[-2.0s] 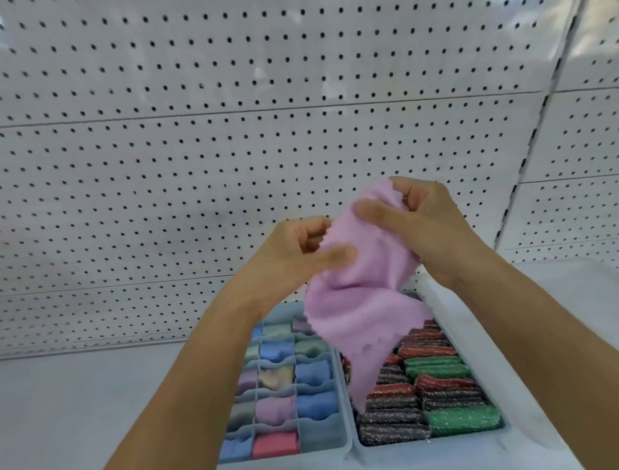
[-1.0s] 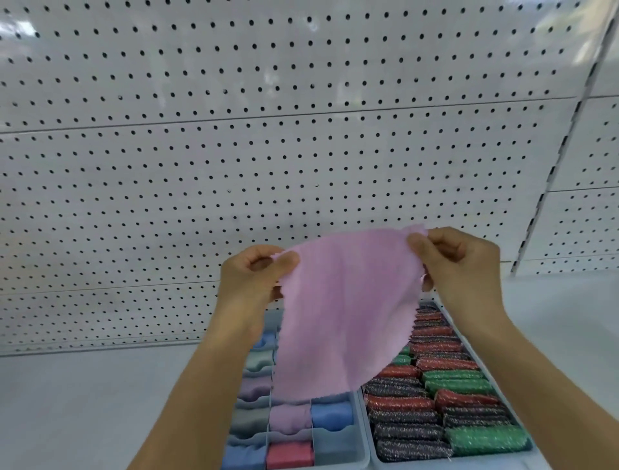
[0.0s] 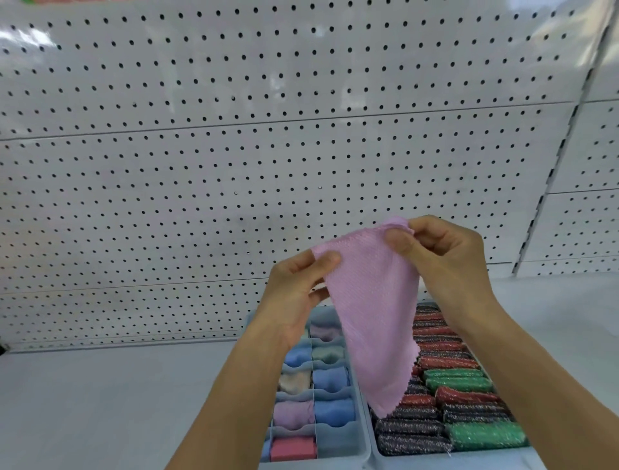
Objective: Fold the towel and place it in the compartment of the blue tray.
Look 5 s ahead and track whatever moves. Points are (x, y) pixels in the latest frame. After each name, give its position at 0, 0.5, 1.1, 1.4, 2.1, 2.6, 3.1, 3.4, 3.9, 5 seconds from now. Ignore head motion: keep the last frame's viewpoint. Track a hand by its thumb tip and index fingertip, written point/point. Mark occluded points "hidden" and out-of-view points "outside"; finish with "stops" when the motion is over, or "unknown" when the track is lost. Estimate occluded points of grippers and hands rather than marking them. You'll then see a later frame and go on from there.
pink towel: (375, 305) (345, 296) (370, 267) (365, 285) (352, 282) (356, 287) (354, 296) (355, 290) (356, 303) (324, 321)
left hand: (338, 256)/(343, 253) (355, 230)/(361, 218) (294, 288)/(294, 282) (277, 271)/(279, 264) (273, 277)/(283, 278) (328, 258)/(324, 260) (356, 275)/(346, 252) (350, 272)/(344, 275) (328, 291)/(342, 287) (316, 330)/(318, 310)
right hand: (390, 235)/(388, 233) (355, 247)/(369, 253) (423, 213)/(430, 204) (443, 242)/(425, 231) (426, 262)/(411, 263) (374, 249)/(376, 253) (361, 261)/(355, 256) (388, 250)/(355, 264) (368, 295)/(357, 287) (341, 316)/(342, 319)

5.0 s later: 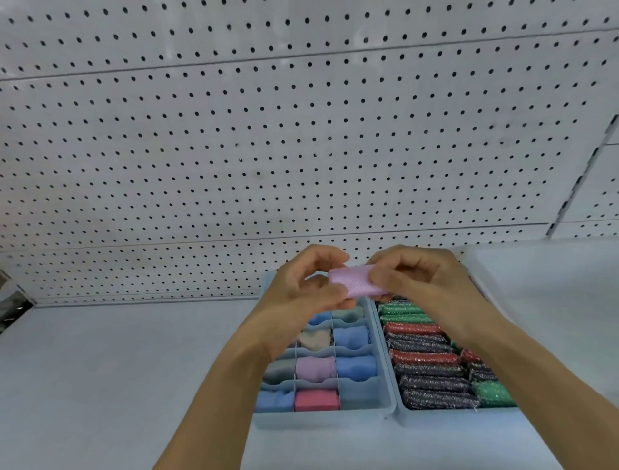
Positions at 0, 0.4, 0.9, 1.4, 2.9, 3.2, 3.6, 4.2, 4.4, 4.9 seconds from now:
pink towel: (356, 281) (348, 373) (351, 399) (345, 401) (358, 399) stops
left hand: (346, 290)/(348, 269) (338, 380)/(345, 354) (282, 367)/(287, 347) (284, 366)/(288, 346) (497, 370)/(463, 331) (509, 353)/(465, 315) (498, 353)/(456, 318) (476, 359)/(482, 354) (471, 356)/(471, 351) (453, 351)/(460, 356)
right hand: (374, 276)/(376, 279) (348, 375)/(351, 365) (359, 375)/(350, 375) (348, 384)/(361, 385) (490, 368)/(497, 366) (497, 340)/(496, 344) (495, 317)/(492, 323) (522, 379)/(520, 380) (522, 373)/(522, 377) (526, 356)/(525, 362)

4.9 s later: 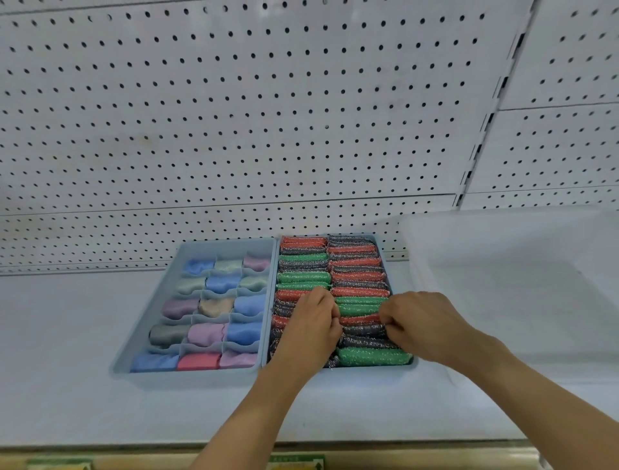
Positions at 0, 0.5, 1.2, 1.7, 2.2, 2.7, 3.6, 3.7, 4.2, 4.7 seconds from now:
left hand: (334, 315)/(336, 319) (348, 338)/(345, 337) (323, 340)/(313, 291) (329, 278)/(313, 255) (332, 301)/(315, 298) (328, 292)/(305, 287) (326, 266)/(316, 240) (326, 268)/(315, 243) (331, 322)/(326, 288) (277, 344)/(265, 332)
right hand: (394, 319)/(394, 325) (387, 331)/(390, 335) (351, 333)/(363, 333) (330, 306)/(336, 317) (313, 266)/(315, 270) (313, 257)/(310, 261) (338, 264)/(348, 242) (335, 258)/(350, 238) (346, 323)/(340, 282) (329, 384)/(325, 346)

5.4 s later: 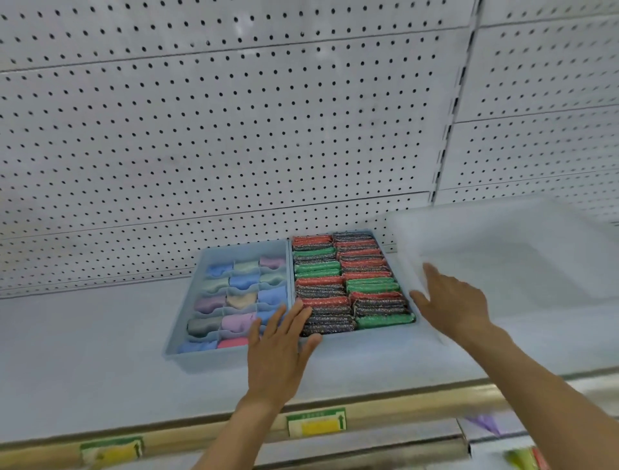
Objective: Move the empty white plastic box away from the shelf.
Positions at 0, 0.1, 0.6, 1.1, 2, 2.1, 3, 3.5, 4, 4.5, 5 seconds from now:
white plastic box: (508, 269) (511, 268) (537, 307) (538, 345) (515, 435) (485, 458) outside outside outside outside hidden
left hand: (317, 334)/(308, 318) (316, 332)/(305, 317) (443, 299)/(418, 263) (487, 311)/(474, 284) outside outside unknown
right hand: (415, 284)/(428, 259) (428, 287)/(431, 265) (597, 401)/(552, 357) outside outside outside outside outside outside outside outside

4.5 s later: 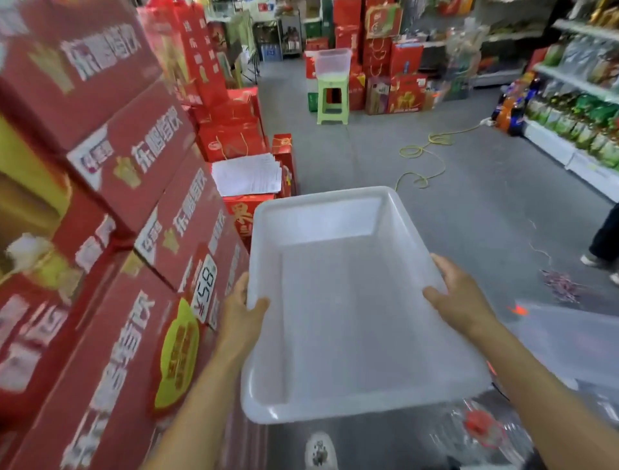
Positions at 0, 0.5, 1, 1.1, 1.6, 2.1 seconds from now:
white plastic box: (348, 308) (316, 178) (273, 141) (263, 143) (233, 154) (233, 157)
left hand: (265, 297)/(257, 269) (261, 180)/(252, 166) (237, 154)/(218, 151) (230, 158)/(211, 158) (220, 176)/(208, 180) (230, 171)/(219, 177)
right hand: (427, 291)/(423, 256) (358, 159)/(356, 144) (294, 120)/(291, 115) (279, 121)/(277, 116) (242, 136)/(236, 129) (239, 140)/(235, 142)

